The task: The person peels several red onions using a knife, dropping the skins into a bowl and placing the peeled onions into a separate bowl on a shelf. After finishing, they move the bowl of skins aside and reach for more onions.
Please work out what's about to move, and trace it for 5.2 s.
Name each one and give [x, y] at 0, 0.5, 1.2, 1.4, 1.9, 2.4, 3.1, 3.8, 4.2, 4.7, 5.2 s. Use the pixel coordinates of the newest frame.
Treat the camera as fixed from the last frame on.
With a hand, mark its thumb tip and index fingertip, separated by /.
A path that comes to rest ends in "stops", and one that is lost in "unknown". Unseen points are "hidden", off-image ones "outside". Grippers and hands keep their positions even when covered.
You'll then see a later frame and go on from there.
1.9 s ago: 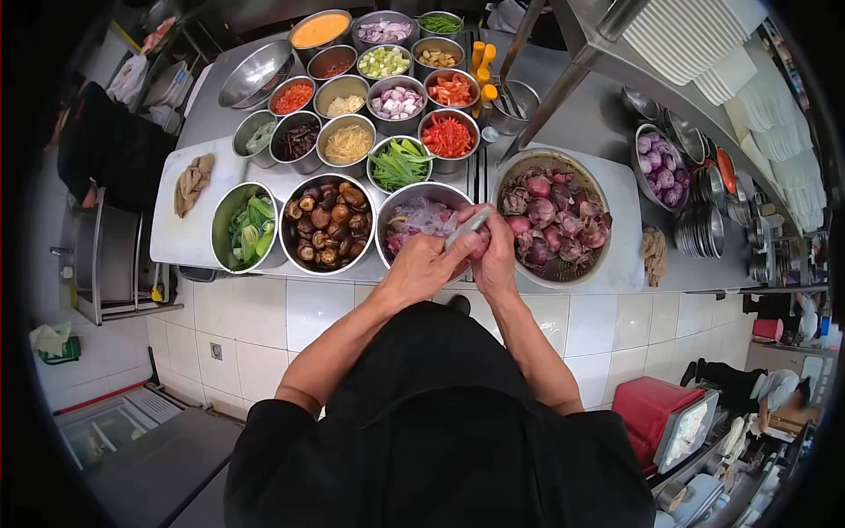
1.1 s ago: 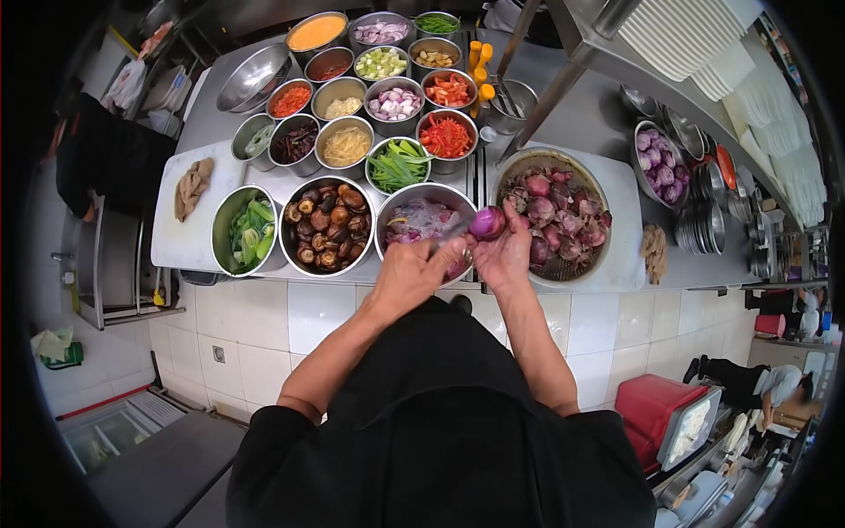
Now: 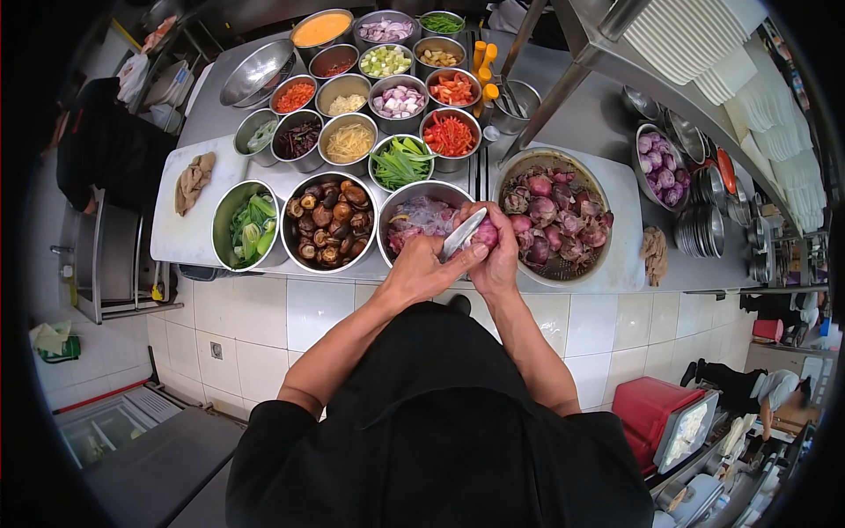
small knife: [463, 232] [469, 227] [444, 213] [470, 233] [437, 219] [454, 226] [458, 221] [480, 244] [440, 223] [438, 222] [460, 238]
left hand: [481, 253]/[450, 269] [479, 240]/[451, 270] [454, 223]/[437, 252] [476, 247]/[461, 270] [441, 239]/[415, 245] [478, 251]/[442, 254] [471, 235]/[435, 256] [484, 253]/[457, 273] [443, 240]/[419, 249] [451, 245]/[423, 251] [481, 266]/[444, 277]
right hand: [495, 209]/[475, 214] [487, 215]/[466, 213] [479, 210]/[465, 211] [484, 205]/[474, 207] [517, 199]/[486, 209] [510, 200]/[468, 204] [498, 201]/[466, 205] [505, 202]/[484, 216] [524, 203]/[493, 212] stops

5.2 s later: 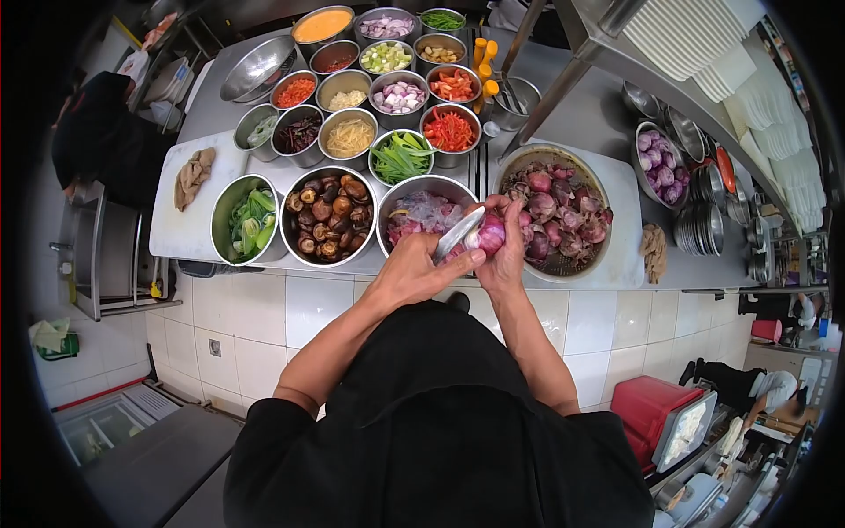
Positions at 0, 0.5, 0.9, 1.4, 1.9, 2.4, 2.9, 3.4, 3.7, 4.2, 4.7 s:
small knife: [459, 231] [467, 238] [465, 226] [477, 241] [433, 216] [433, 214] [448, 223] [449, 218] [449, 217] [454, 217] [462, 222]
left hand: [480, 259]/[443, 270] [483, 261]/[451, 278] [476, 240]/[446, 274] [485, 254]/[447, 281] [441, 228]/[412, 249] [428, 242]/[413, 241] [456, 249]/[452, 247] [467, 242]/[445, 251] [467, 241]/[449, 250] [473, 243]/[461, 246] [480, 244]/[455, 257]
right hand: [524, 202]/[487, 210] [515, 205]/[480, 216] [511, 205]/[474, 216] [522, 200]/[477, 216] [517, 199]/[505, 204] [509, 207]/[493, 214] [509, 200]/[484, 204] [510, 198]/[483, 202] [506, 201]/[480, 199] [490, 213]/[467, 205] [506, 199]/[477, 199]

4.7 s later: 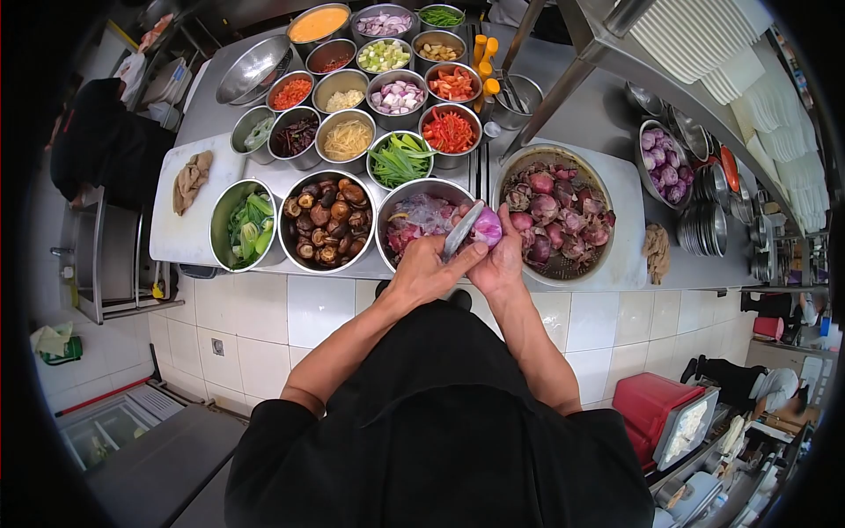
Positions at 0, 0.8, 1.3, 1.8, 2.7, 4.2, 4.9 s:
small knife: [462, 228] [472, 237] [442, 232] [436, 220] [466, 236] [452, 245] [458, 239]
left hand: [480, 252]/[455, 263] [479, 248]/[456, 273] [453, 248]/[421, 254] [440, 247]/[418, 246] [487, 261]/[448, 269] [474, 266]/[436, 278] [472, 259]/[442, 272]

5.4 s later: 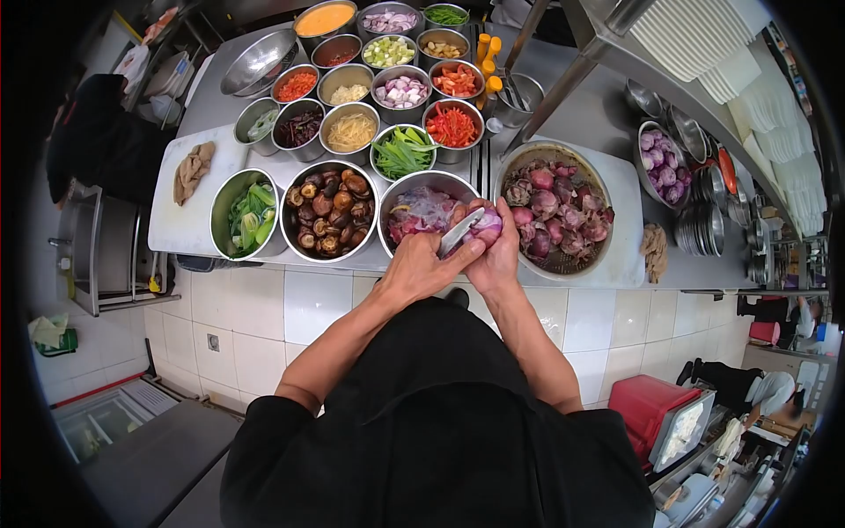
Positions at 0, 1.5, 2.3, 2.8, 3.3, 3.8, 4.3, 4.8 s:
small knife: [459, 231] [440, 204] [411, 206] [421, 222] [408, 223] [410, 223] [404, 228] [424, 210]
small purple onion: [483, 226] [491, 219] [651, 215] [670, 191] hidden hidden hidden hidden
steel bowl of peeled onions: [663, 165] [663, 165] [663, 165] [663, 165] [658, 170] [649, 171] [642, 187] [641, 187]
left hand: [481, 249]/[440, 260] [458, 207]/[437, 244] [432, 221]/[407, 222] [446, 230]/[420, 238] [432, 228]/[410, 247] [439, 222]/[422, 232] [432, 232]/[411, 240] [445, 223]/[426, 231]
right hand: [499, 201]/[476, 207] [523, 193]/[498, 207] [654, 206]/[655, 215] [667, 187]/[682, 194] [665, 198]/[656, 192] [653, 207]/[646, 204] [652, 233]/[650, 236] [602, 247]/[617, 214]

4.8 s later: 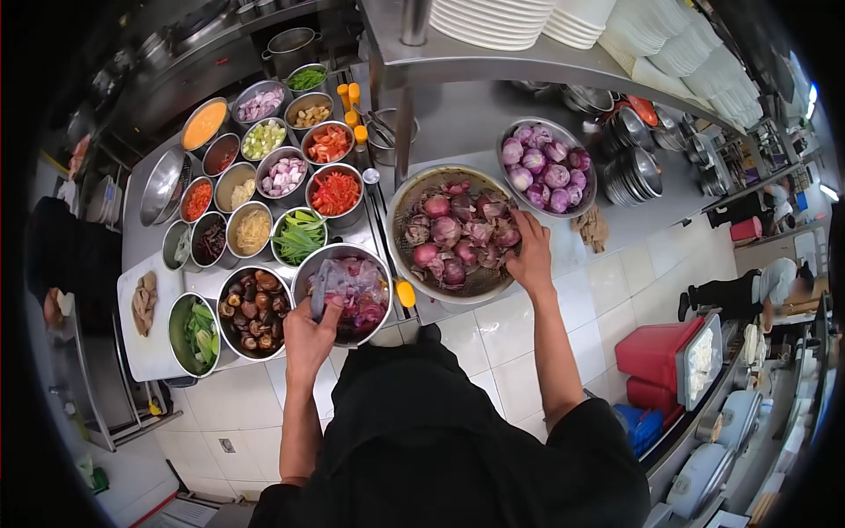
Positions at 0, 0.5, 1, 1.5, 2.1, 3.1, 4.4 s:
small knife: [318, 293] [305, 315] [315, 313] [336, 293] [319, 287] [290, 294] [262, 306]
large red onion with papery skin: [506, 234] [506, 234] [508, 234] [470, 239] [350, 285] [314, 275] [284, 281]
left hand: [339, 299]/[329, 309] [316, 327]/[309, 331] [327, 322]/[319, 332] [356, 306]/[348, 308] [364, 297]/[346, 283] [303, 282]/[310, 294] [266, 282]/[275, 301]
right hand: [515, 251]/[518, 212] [501, 263]/[505, 224] [501, 230]/[499, 217] [483, 219]/[461, 219] [351, 270]/[351, 263] [330, 286]/[322, 271] [337, 309]/[340, 287]

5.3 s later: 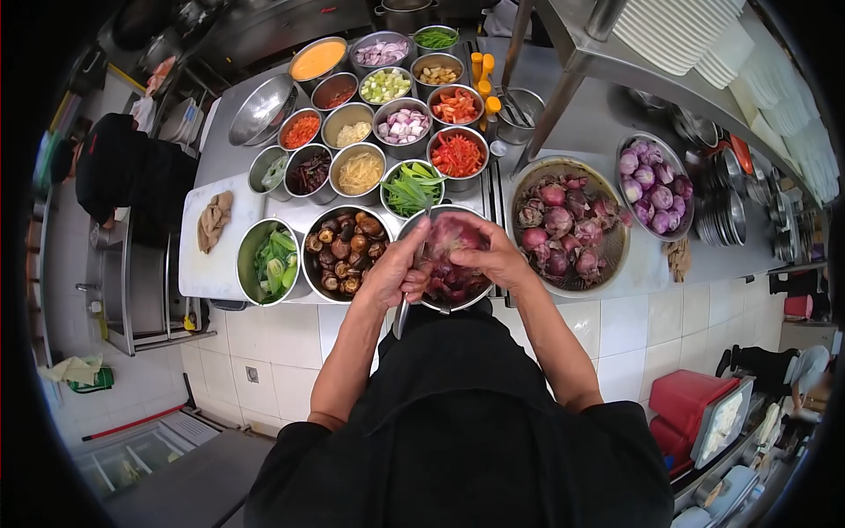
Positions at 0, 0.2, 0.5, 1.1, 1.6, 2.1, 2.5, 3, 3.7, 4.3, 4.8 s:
small knife: [419, 244] [415, 230] [432, 241] [438, 251] [434, 261] [438, 266] [438, 264] [442, 262] [443, 250] [446, 260] [433, 256]
large red onion with papery skin: [453, 240] [476, 232] [481, 239] [477, 252] [467, 262] [466, 255] [466, 252] [465, 250] [456, 253] [466, 230] [497, 215]
left hand: [421, 225]/[427, 264] [420, 224]/[424, 269] [456, 253]/[435, 277] [467, 278]/[429, 277] [471, 288]/[435, 280] [474, 277]/[436, 279] [470, 270]/[436, 281] [467, 262]/[442, 276] [452, 254]/[432, 286] [466, 262]/[446, 278] [456, 261]/[418, 276]
right hand: [454, 257]/[443, 218] [481, 233]/[463, 213] [501, 211]/[472, 209] [497, 224]/[465, 223] [477, 232]/[454, 239] [480, 227]/[454, 232] [474, 226]/[453, 228] [473, 221]/[449, 228] [459, 229]/[440, 233] [472, 198]/[461, 212] [517, 186]/[486, 207]

